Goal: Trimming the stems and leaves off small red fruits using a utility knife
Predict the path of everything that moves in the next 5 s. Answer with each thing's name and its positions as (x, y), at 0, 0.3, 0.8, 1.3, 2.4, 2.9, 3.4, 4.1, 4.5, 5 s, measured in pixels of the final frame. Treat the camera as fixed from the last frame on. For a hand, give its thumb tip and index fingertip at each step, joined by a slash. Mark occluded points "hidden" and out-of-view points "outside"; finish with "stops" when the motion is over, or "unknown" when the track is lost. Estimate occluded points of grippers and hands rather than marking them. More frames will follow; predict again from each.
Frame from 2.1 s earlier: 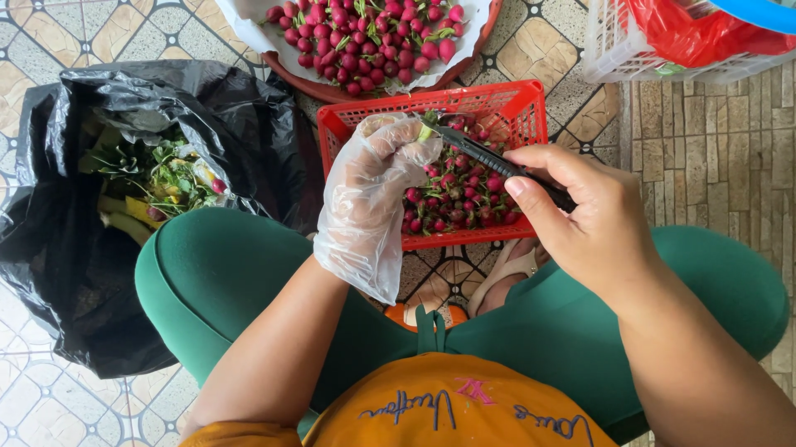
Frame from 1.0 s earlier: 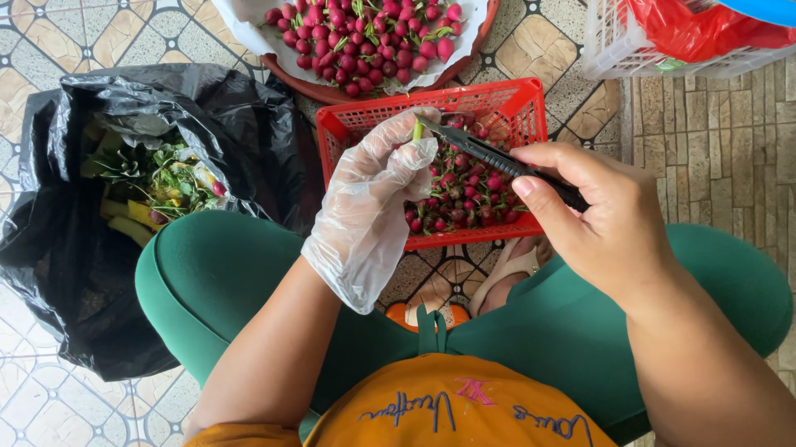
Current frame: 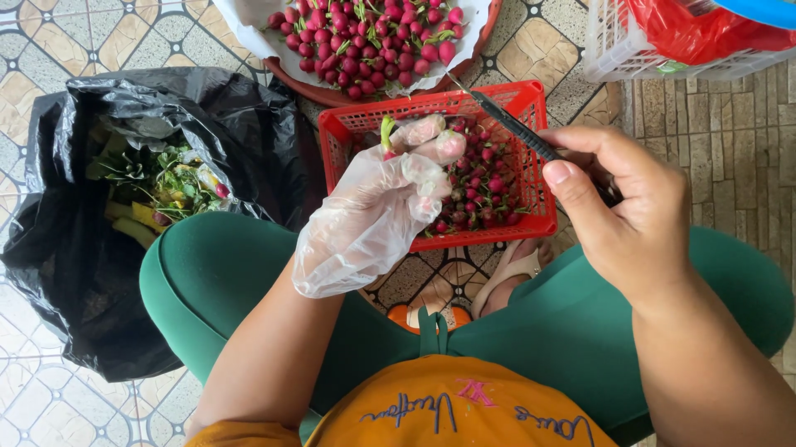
black utility knife: (522, 133) (524, 135) (580, 118) (630, 74) (607, 101) (574, 110) (567, 113) (556, 129) (510, 147) (521, 194)
small red radish with short green stem: (391, 151) (391, 170) (367, 151) hidden hidden hidden hidden hidden hidden hidden
dull blemished radish: hidden hidden hidden hidden hidden hidden hidden hidden (395, 189) (409, 145)
left hand: (430, 164)/(434, 125) (395, 147)/(443, 130) (383, 145)/(373, 146) (328, 18)/(337, 28) (387, 204)/(393, 188) (399, 211)/(400, 203) (413, 213)/(409, 213) (387, 230)/(386, 232) (397, 197)/(403, 182) (416, 175)/(413, 156)
right hand: (553, 165)/(548, 138) (553, 168)/(548, 140) (592, 144)/(593, 116) (653, 111)/(659, 90) (619, 127)/(612, 102) (589, 131)/(593, 103) (584, 137)/(586, 112) (582, 157)/(581, 128) (541, 178)/(541, 152) (554, 234)/(552, 200)

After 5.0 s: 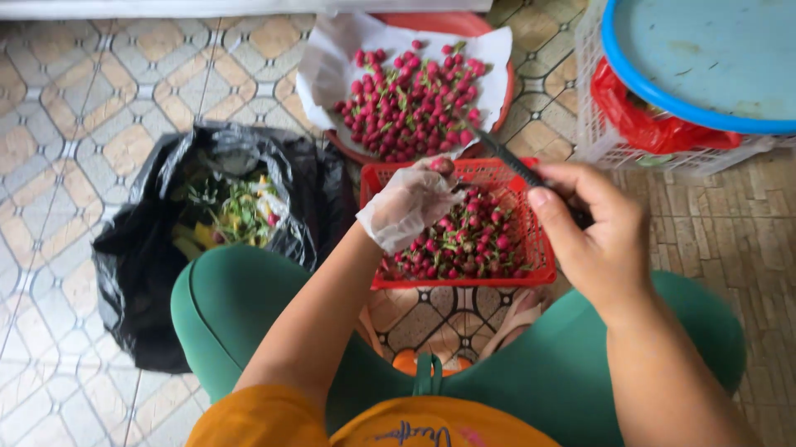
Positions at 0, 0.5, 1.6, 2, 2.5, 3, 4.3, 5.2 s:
black utility knife: (516, 165) (528, 179) (561, 172) (585, 138) (538, 144) (524, 137) (534, 138) (507, 156)
dull blemished radish: (442, 166) (446, 170) (452, 168) (211, 119) (204, 238) hidden hidden hidden
left hand: (444, 189)/(443, 175) (444, 150)/(462, 157) (454, 138)/(466, 141) (206, 95)/(217, 110) (167, 287)/(210, 230) (420, 200)/(426, 155) (428, 274)/(426, 274) (473, 192)/(463, 173)
right hand: (537, 191)/(536, 171) (546, 200)/(545, 180) (568, 186)/(570, 166) (608, 163)/(604, 139) (559, 168)/(564, 155) (534, 147)/(537, 137) (540, 143)/(542, 134) (525, 172)/(524, 154)

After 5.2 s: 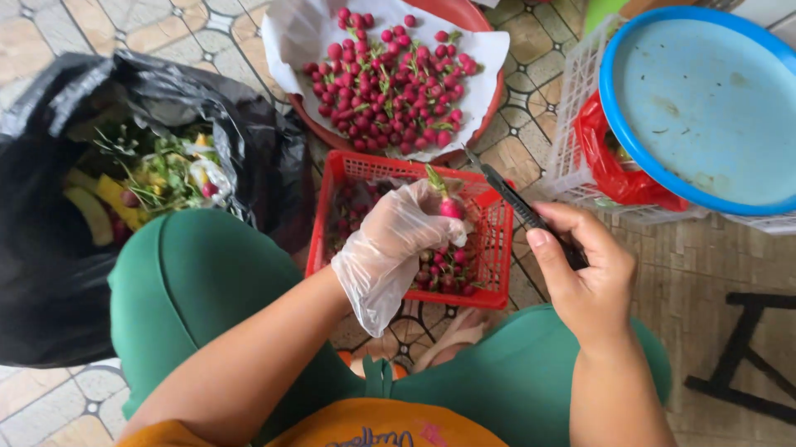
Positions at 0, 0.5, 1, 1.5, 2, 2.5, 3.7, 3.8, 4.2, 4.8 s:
black utility knife: (517, 205) (521, 208) (507, 220) (520, 217) (515, 216) (514, 216) (525, 213) (532, 207) (528, 210) (536, 204)
red radish with long green stem: (449, 207) (460, 193) (451, 188) stops
left hand: (468, 231)/(460, 206) (469, 205)/(475, 182) (468, 205)/(461, 190) (466, 204)/(465, 191) (469, 208)/(470, 182) (479, 207)/(469, 178) (451, 181)/(467, 186) (451, 189)/(465, 186) (452, 204)/(462, 189) (461, 201)/(471, 181)
right hand: (533, 229)/(537, 208) (545, 233)/(536, 221) (538, 237)/(523, 232) (538, 237)/(536, 218) (542, 236)/(533, 222) (538, 237)/(536, 223) (550, 237)/(546, 223) (560, 232)/(553, 218) (555, 234)/(549, 220) (563, 229)/(555, 216)

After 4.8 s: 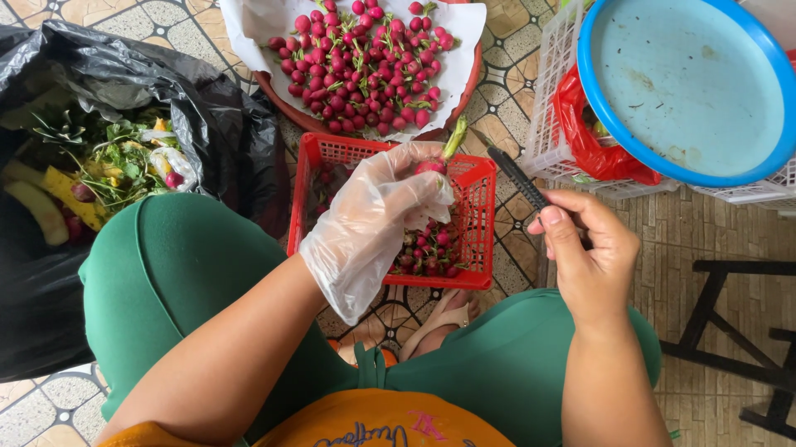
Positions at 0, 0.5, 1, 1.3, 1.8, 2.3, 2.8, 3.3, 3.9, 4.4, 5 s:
black utility knife: (522, 183) (513, 190) (516, 188) (518, 187) (511, 190) (499, 188) (504, 184) (503, 180) (477, 192) (472, 199) (468, 196)
red radish with long green stem: (430, 168) (420, 167) (426, 156) (426, 163) (427, 163) (424, 167) (422, 171) (412, 158) (405, 163) (399, 161) (396, 159)
left hand: (446, 182)/(455, 160) (444, 178)/(428, 154) (433, 151)/(444, 153) (445, 173)/(447, 151) (460, 183)/(448, 151) (450, 182)/(440, 150) (435, 188)/(437, 146) (434, 171)/(424, 139) (432, 172)/(427, 144) (424, 161)/(424, 147) (416, 156)/(424, 152)
right hand: (550, 207)/(542, 193) (536, 212)/(533, 197) (542, 209)/(535, 197) (544, 209)/(537, 194) (533, 211)/(529, 198) (508, 216)/(520, 191) (515, 215)/(524, 193) (521, 212)/(522, 192) (500, 217)/(496, 197) (492, 221)/(491, 203) (487, 220)/(487, 204)

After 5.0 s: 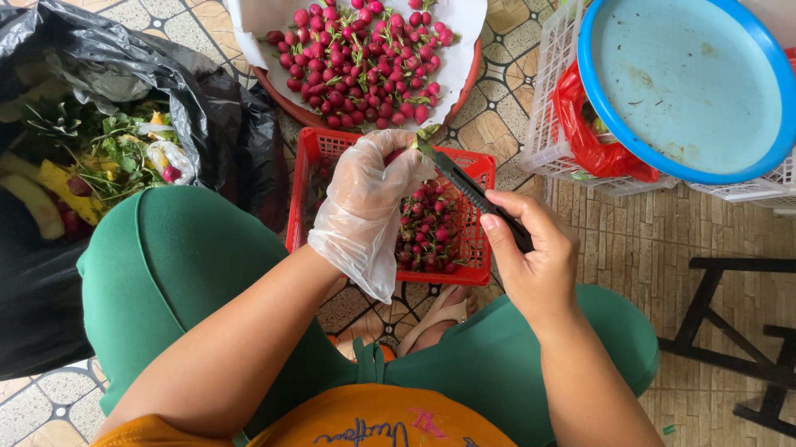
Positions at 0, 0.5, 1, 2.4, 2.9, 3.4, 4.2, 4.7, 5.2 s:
black utility knife: (470, 191) (314, 119) (142, 121) hidden (571, 165) (586, 190) (587, 205) (585, 206) (581, 211)
red radish with long green stem: (398, 154) (217, 73) (55, 110) (339, 36) (361, 86) hidden hidden hidden hidden
left hand: (418, 151)/(425, 147) (240, 79)/(240, 66) (55, 110)/(67, 100) (371, 51)/(370, 37) (361, 81)/(349, 95) (404, 94)/(402, 102) (361, 211)/(365, 219) (367, 196)/(373, 193) (356, 241)/(366, 242)
right hand: (489, 215)/(489, 199) (343, 139)/(332, 119) (124, 115)/(118, 109) (494, 119)/(486, 121) (588, 176)/(587, 169) (595, 165)/(574, 184) (591, 178)/(564, 197) (588, 181)/(564, 198) (585, 188)/(555, 199)

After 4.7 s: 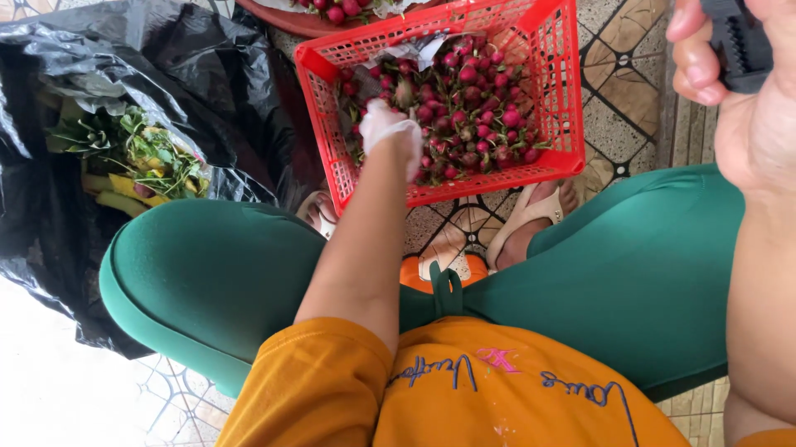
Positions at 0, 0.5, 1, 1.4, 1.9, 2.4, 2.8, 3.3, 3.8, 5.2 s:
black utility knife: (739, 47) (729, 54) (735, 43) (740, 43) outside outside (576, 33) (530, 61) (522, 66) (532, 72)
round red radish with stubby stem: hidden hidden hidden hidden (431, 134) (379, 51) (343, 36) outside (327, 8) (384, 50)
left hand: (384, 115)/(393, 106) (391, 173)/(408, 165) (400, 183)/(427, 171) (430, 166)/(419, 166) (441, 121)/(442, 121) (361, 35)/(365, 14) outside (336, 31)/outside (358, 52)/outside (453, 76)/outside
right hand: outside/(688, 40) (742, 3)/(672, 41) outside/(699, 20) outside/(701, 18) outside (721, 23)/(672, 1) (634, 79)/(606, 49) (583, 109)/(568, 61) (569, 108)/(551, 67) (573, 106)/(560, 69)

